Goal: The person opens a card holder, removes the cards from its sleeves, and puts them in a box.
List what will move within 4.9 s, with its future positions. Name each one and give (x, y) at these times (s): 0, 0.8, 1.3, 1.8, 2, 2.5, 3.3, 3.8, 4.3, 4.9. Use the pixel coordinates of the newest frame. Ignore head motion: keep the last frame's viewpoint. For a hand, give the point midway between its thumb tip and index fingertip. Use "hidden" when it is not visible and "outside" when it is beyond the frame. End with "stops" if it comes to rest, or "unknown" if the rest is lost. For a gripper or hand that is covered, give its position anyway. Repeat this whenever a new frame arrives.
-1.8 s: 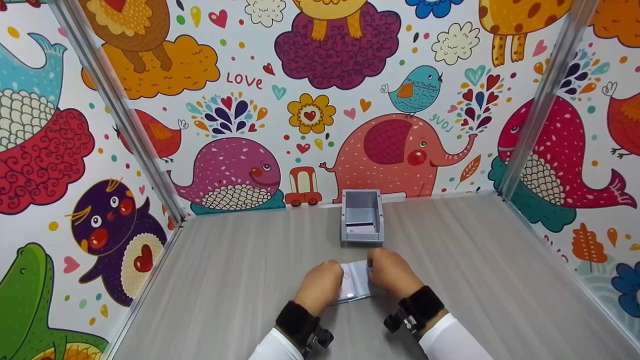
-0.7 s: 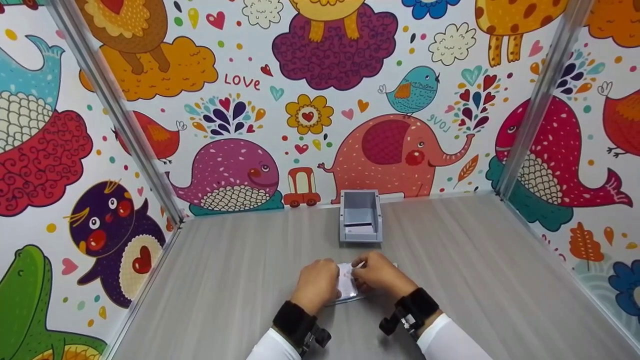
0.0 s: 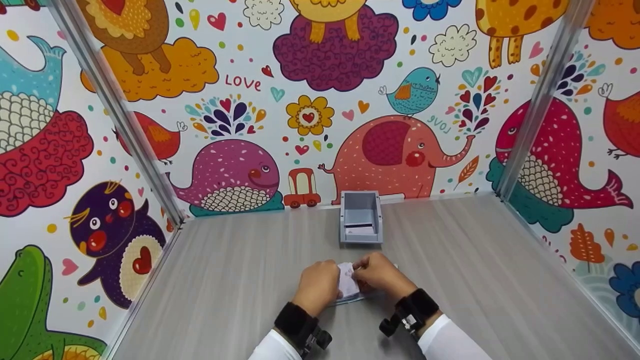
white printed card: (347, 279) (349, 277) (349, 277) (352, 276) (359, 271) (363, 253) (357, 227) (354, 230) (353, 231) (360, 232)
right hand: (352, 279) (355, 277) (351, 279) (359, 279) (364, 272) (368, 254) (367, 233) (364, 237) (358, 242) (358, 280)

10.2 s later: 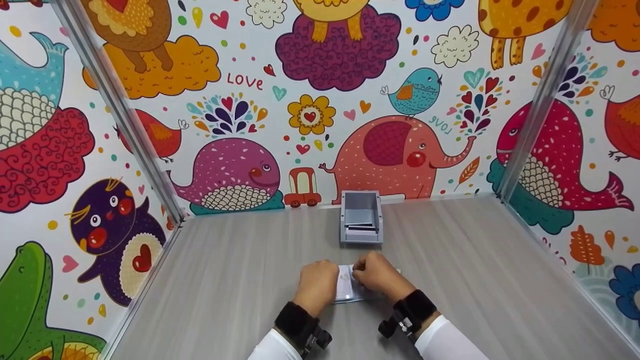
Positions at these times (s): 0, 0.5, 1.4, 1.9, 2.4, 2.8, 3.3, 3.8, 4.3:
white printed card: (344, 281) (344, 281) (348, 279) (348, 279) (350, 278) (349, 277) (356, 275) (364, 261) (366, 239)
right hand: (355, 280) (354, 279) (354, 281) (354, 283) (353, 279) (351, 279) (363, 277) (368, 261) (370, 239)

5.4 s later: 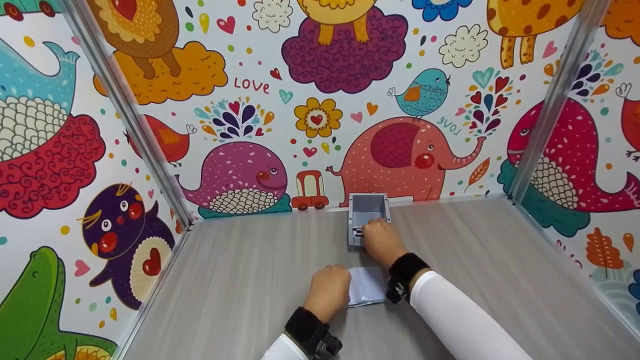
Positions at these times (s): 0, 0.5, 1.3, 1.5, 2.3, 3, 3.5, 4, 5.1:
right hand: (370, 239) (369, 244) (367, 255) (370, 272) (379, 286) (378, 287) (378, 286) (379, 286) (375, 281)

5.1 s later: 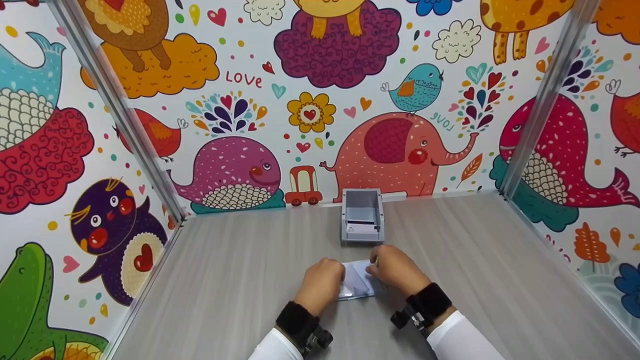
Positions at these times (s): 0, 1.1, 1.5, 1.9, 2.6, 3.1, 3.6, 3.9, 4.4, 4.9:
right hand: (368, 275) (360, 268) (367, 269) (369, 270) (354, 278) stops

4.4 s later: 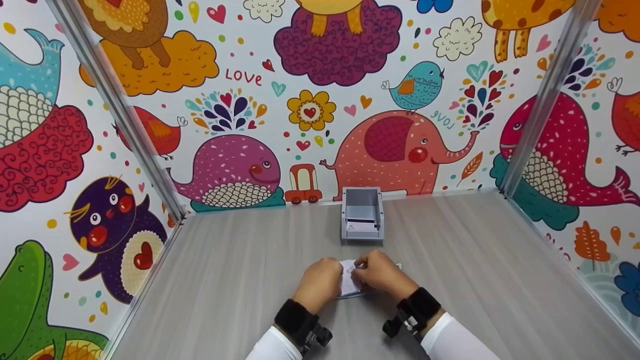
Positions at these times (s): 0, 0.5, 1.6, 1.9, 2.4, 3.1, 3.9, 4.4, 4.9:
white printed card: (348, 276) (349, 276) (351, 274) (351, 272) (351, 272) (351, 271) (366, 248) (363, 223) (356, 225)
right hand: (355, 277) (354, 278) (357, 274) (357, 274) (353, 275) (355, 275) (370, 250) (368, 230) (367, 231)

